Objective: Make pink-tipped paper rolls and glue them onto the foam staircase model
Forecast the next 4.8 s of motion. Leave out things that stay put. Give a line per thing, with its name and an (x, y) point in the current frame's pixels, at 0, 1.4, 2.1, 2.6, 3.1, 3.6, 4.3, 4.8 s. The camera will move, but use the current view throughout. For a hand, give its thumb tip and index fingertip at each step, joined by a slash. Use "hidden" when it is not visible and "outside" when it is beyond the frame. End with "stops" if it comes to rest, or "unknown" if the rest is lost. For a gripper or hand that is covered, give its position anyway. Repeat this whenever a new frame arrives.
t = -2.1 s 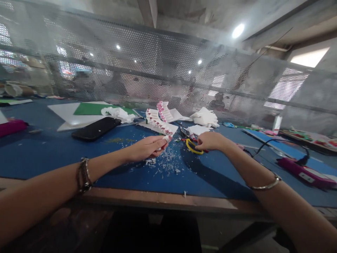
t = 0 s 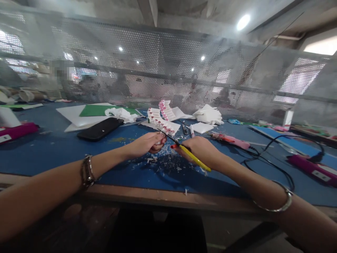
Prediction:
red and yellow handled scissors: (184, 150) (182, 154) (191, 141) (184, 151) (182, 154) stops
small pink-tipped paper roll: (163, 140) (165, 146) (162, 141) (161, 138) (162, 138) (173, 142) (163, 136) (162, 139)
crumpled white tissue piece: (158, 143) (160, 141) (145, 135) (137, 131) stops
left hand: (166, 135)/(162, 144) (167, 145)/(160, 152) (155, 136)/(154, 124) (163, 139)/(159, 146) (164, 139)/(159, 145) (172, 150)/(174, 140) (164, 140)/(169, 135) (163, 141)/(165, 140)
right hand: (176, 149)/(185, 156) (172, 151)/(183, 159) (180, 141)/(196, 147) (183, 149)/(191, 152) (181, 142)/(179, 143) (172, 148)/(173, 139) (180, 136)/(179, 133) (230, 138)/(241, 143)

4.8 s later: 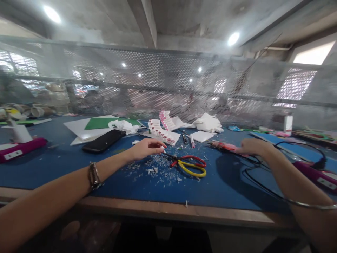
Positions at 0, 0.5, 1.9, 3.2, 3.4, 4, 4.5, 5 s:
small pink-tipped paper roll: (163, 149) (148, 112) (155, 112) (166, 118) stops
pink hot glue gun: (227, 147) (228, 140) (189, 105) stops
left hand: (164, 151)/(165, 150) (150, 113)/(150, 114) (155, 111)/(157, 112) (164, 118)/(166, 116) stops
right hand: (230, 146)/(241, 151) (233, 142)/(235, 148) (192, 114)/(200, 118) (190, 117)/(195, 115) (190, 117)/(195, 115) (192, 116)/(196, 113) (193, 114)/(195, 111) (194, 114)/(197, 110)

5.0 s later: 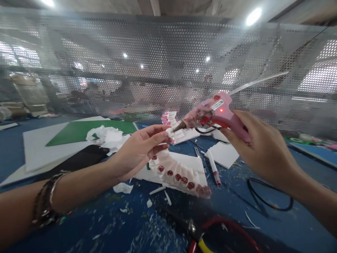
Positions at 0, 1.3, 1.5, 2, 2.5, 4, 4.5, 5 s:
small pink-tipped paper roll: (170, 134) (164, 138) (165, 141) (164, 140) (165, 141) (164, 143) stops
pink hot glue gun: (216, 112) (237, 100) (238, 100) (239, 99) (241, 99) (244, 98) (244, 98) (242, 100)
left hand: (167, 133)/(171, 130) (165, 141)/(165, 140) (166, 143)/(166, 143) (165, 143)/(167, 143) (165, 143)/(167, 142) (152, 137)/(167, 146) (153, 140)/(166, 146) (155, 141)/(157, 143)
right hand: (223, 128)/(226, 118) (234, 120)/(246, 106) (236, 120)/(249, 105) (237, 120)/(250, 108) (238, 118)/(250, 105) (242, 118)/(258, 114) (242, 118)/(259, 115) (241, 119)/(253, 112)

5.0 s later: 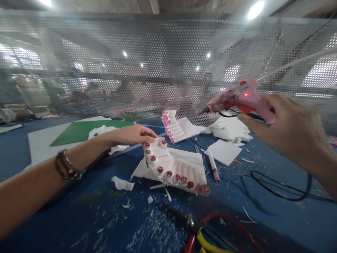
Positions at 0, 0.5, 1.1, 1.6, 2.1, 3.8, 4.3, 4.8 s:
small pink-tipped paper roll: (164, 143) (159, 138) (158, 142) (158, 142) (158, 142) hidden hidden hidden
pink hot glue gun: (241, 98) (241, 99) (242, 99) (241, 99) (242, 101) (246, 157) (249, 156) (252, 156)
foam staircase model with dark pink rolls: (172, 167) (164, 156) (164, 155) (165, 161) hidden (168, 161) stops
left hand: (156, 140)/(158, 142) (150, 129)/(152, 126) (146, 134)/(155, 127) (146, 142)/(154, 136) unknown
right hand: (241, 116)/(252, 109) (239, 117)/(252, 112) (242, 116)/(259, 114) (240, 116)/(255, 113) (241, 116)/(259, 114) (250, 167)/(254, 168) unknown

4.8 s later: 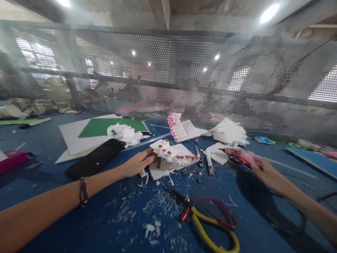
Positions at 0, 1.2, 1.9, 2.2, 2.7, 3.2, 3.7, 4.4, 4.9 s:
pink hot glue gun: (245, 158) (256, 168) stops
crumpled white tissue piece: (143, 174) (143, 174) (148, 160) (149, 159) (171, 196) (170, 206) (171, 182) (167, 183) (167, 187)
left hand: (155, 156)/(159, 157) (147, 173)/(145, 172) (149, 162)/(150, 159) (150, 161)/(150, 161) (167, 193)/(171, 194) (164, 198)/(164, 198) (171, 193)/(170, 184) (167, 182)/(168, 178) (164, 183)/(167, 173)
right hand: (251, 166)/(249, 160) (264, 178)/(261, 172) unknown

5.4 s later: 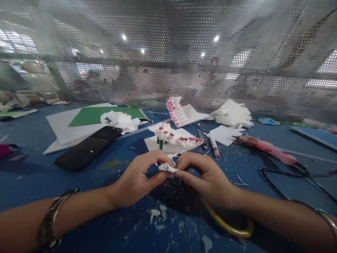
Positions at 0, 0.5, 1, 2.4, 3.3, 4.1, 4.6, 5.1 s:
crumpled white tissue piece: (168, 168) (170, 168) (171, 176) (191, 234) (204, 235) (190, 225) (186, 232) (189, 229)
left hand: (168, 169)/(171, 169) (168, 171)/(156, 166) (171, 170)/(160, 175) (163, 244)/(161, 249) (172, 247)/(170, 250) (180, 234)/(177, 233) outside/(187, 235) (183, 247)/(180, 248)
right hand: (175, 173)/(178, 178) (180, 163)/(188, 166) (177, 167)/(174, 171) outside (228, 251)/(218, 230) (198, 245)/outside outside/(193, 249) (196, 247)/outside

